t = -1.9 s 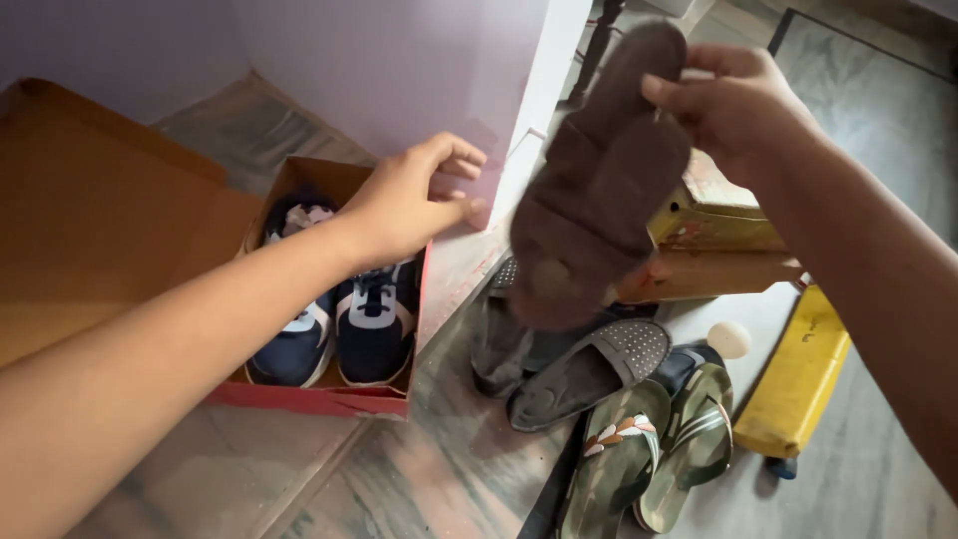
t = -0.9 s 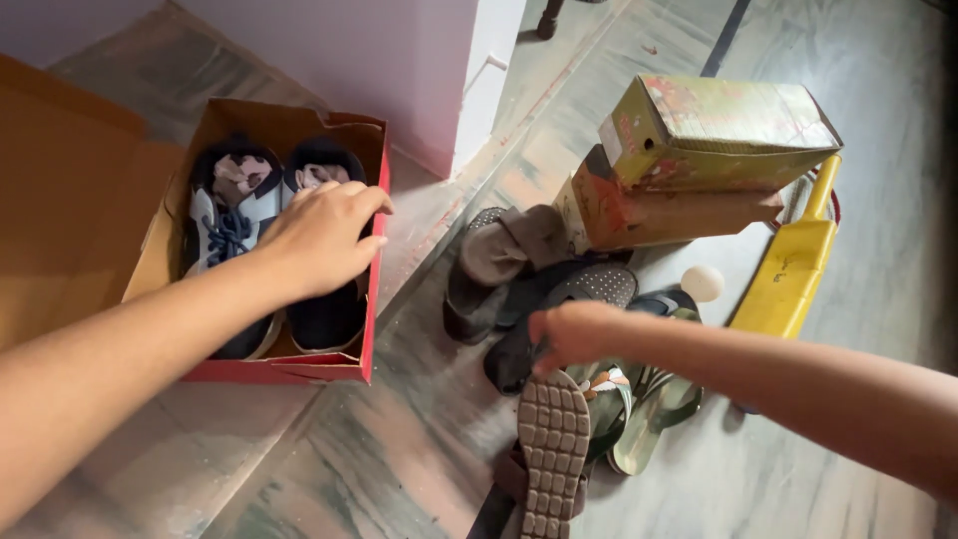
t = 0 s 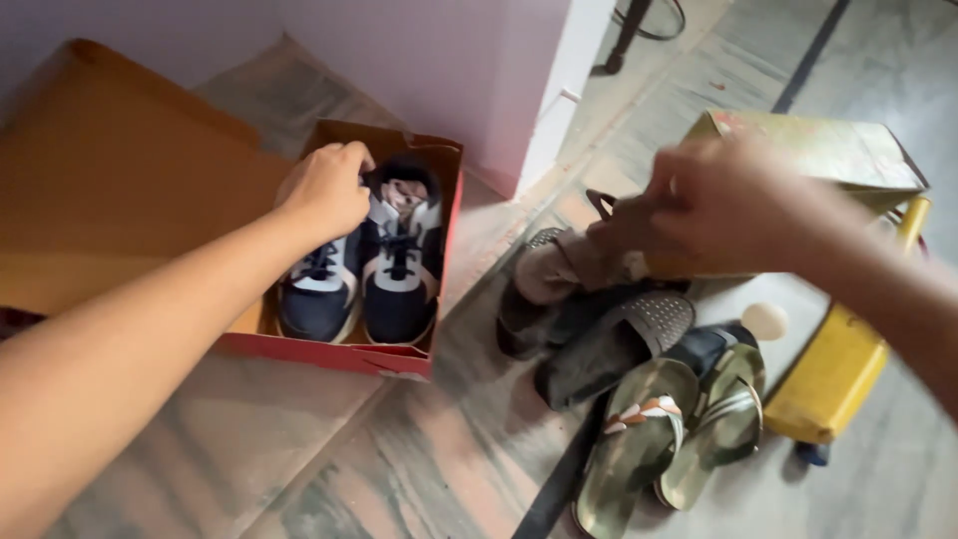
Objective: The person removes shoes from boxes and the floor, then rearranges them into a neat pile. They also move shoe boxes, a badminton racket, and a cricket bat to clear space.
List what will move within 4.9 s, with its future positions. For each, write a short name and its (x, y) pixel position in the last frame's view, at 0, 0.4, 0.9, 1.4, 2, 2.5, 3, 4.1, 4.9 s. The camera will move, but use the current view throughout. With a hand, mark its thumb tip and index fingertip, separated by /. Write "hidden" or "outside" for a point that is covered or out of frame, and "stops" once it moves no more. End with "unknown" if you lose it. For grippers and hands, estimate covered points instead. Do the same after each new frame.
brown slide sandal: (629, 240) (570, 292) (598, 235) stops
pair of navy and white sneakers: (364, 258) (353, 254) (363, 240) (446, 74) (674, 284) (608, 333) (605, 329) (601, 380) (601, 380)
red Supreme shoe box: (359, 255) (359, 255) (359, 255) (359, 255) (359, 255) (359, 255) (359, 255) (422, 165) (533, 137)
left hand: (360, 189)/(365, 170) (389, 192)/(346, 183) (381, 182)/(353, 181) (434, 52)/(401, 32) (681, 273)/(680, 270) (639, 350)/(646, 343) (392, 206)/(381, 188) (260, 219)/(242, 219) (284, 199)/(305, 158)
right hand: (658, 226)/(662, 193) (540, 311)/(543, 291) (548, 270)/(550, 266) (624, 159)/(615, 137) (715, 292)/(708, 215) (671, 364)/(676, 331) (627, 306)/(621, 289) (492, 258)/(476, 232) (593, 281)/(583, 259)

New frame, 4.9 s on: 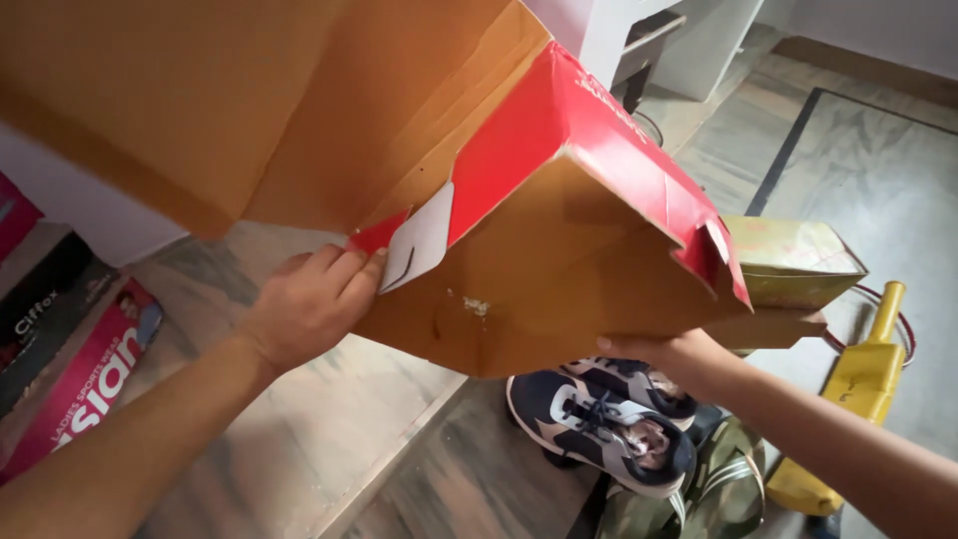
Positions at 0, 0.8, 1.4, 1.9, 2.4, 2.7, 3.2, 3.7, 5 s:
red Supreme shoe box: (546, 232) (578, 303) (556, 270) (536, 244) (587, 186) (640, 192) (947, 268) outside outside
left hand: (363, 284)/(380, 255) (352, 254)/(362, 239) (351, 235)/(351, 219) (356, 216)/(354, 200) (388, 255)/(386, 219) (455, 298)/(442, 272) (714, 414)/(718, 343) (690, 403)/(728, 335) outside
right hand: (606, 346)/(598, 328) (658, 370)/(661, 321) (651, 335)/(656, 295) (650, 305)/(637, 277) (641, 287)/(639, 280) (675, 302)/(671, 286) outside outside outside

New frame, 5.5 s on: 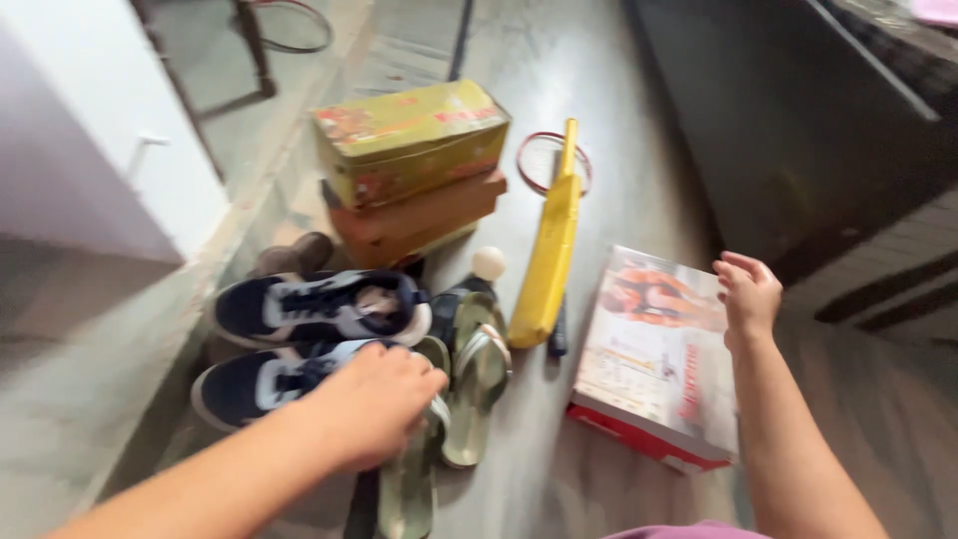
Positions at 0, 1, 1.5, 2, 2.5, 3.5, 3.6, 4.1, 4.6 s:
dark grey-brown flip-flop: hidden hidden hidden hidden hidden outside outside outside (43, 306)
dark grey-brown flip-flop: hidden hidden outside outside outside outside outside (32, 394) (208, 269)
left hand: (422, 429)/(429, 395) outside unknown
right hand: (723, 266)/(724, 257) (90, 359)/(9, 304) outside unknown

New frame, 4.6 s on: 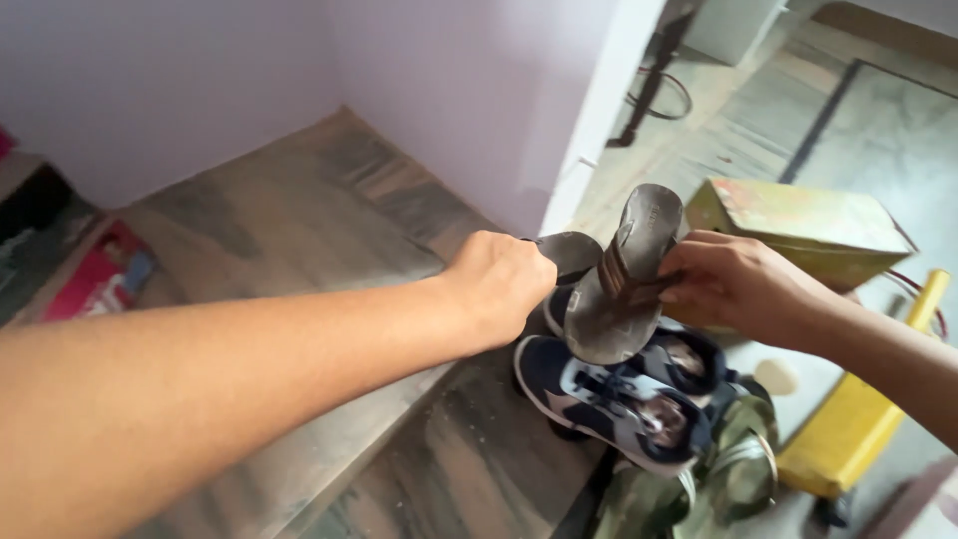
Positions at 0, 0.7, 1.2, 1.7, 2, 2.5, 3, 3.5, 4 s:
dark grey-brown flip-flop: (551, 259) (764, 342) (816, 415) (768, 436) (774, 437) (757, 445) stops
dark grey-brown flip-flop: (624, 277) (829, 390) (856, 446) (828, 462) (837, 462) (822, 470) stops
left hand: (507, 303)/(513, 300) (742, 391)/(745, 386) (848, 432)/(823, 419) (803, 454)/(789, 433) (788, 423)/(782, 403) (636, 355)/(658, 339) (417, 346)/(451, 272) (187, 487)/(183, 392) outside
right hand: (663, 301)/(662, 275) (882, 406)/(885, 387) (906, 461)/(900, 444) (863, 460)/(841, 438) (844, 419)/(826, 408) (734, 335)/(719, 299) (556, 308)/(534, 242) (362, 365)/(327, 295) (60, 512)/(25, 434)

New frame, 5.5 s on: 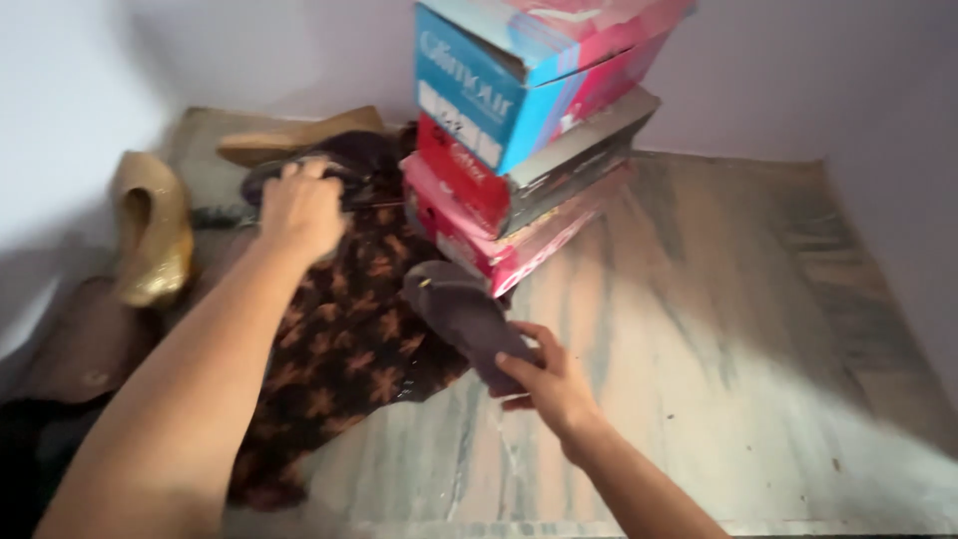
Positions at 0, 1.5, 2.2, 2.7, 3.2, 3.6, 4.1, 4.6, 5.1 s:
purple flip-flop with gold stud: (472, 326) (843, 465) outside outside outside outside outside stops
purple flip-flop with gold stud: (317, 172) (701, 379) outside outside outside outside outside outside outside
left hand: (333, 213)/(335, 200) (655, 388)/(639, 338) outside outside outside outside outside outside outside
right hand: (504, 358)/(509, 330) outside/(954, 485) outside outside outside outside outside outside outside

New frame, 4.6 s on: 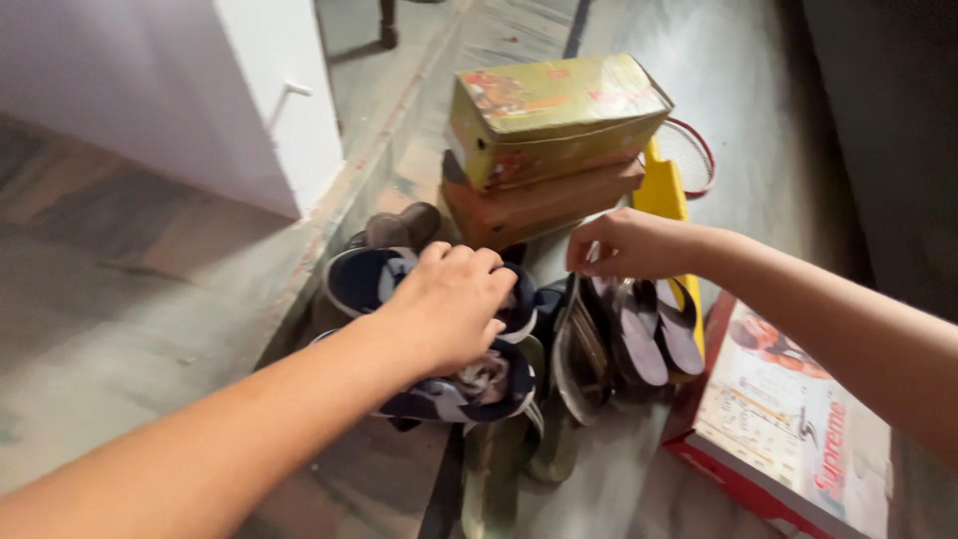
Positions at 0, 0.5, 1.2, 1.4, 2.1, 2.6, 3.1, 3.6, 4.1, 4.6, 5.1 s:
brown leather shoe: hidden hidden hidden hidden hidden hidden hidden hidden outside (162, 422) (570, 305)
left hand: (498, 331)/(499, 292) (274, 385)/(274, 264) outside outside unknown
right hand: (586, 272)/(578, 269) (397, 293)/(391, 280) (74, 461)/(54, 448) outside outside outside outside outside outside (385, 365)/(292, 221) (639, 240)/(600, 224)

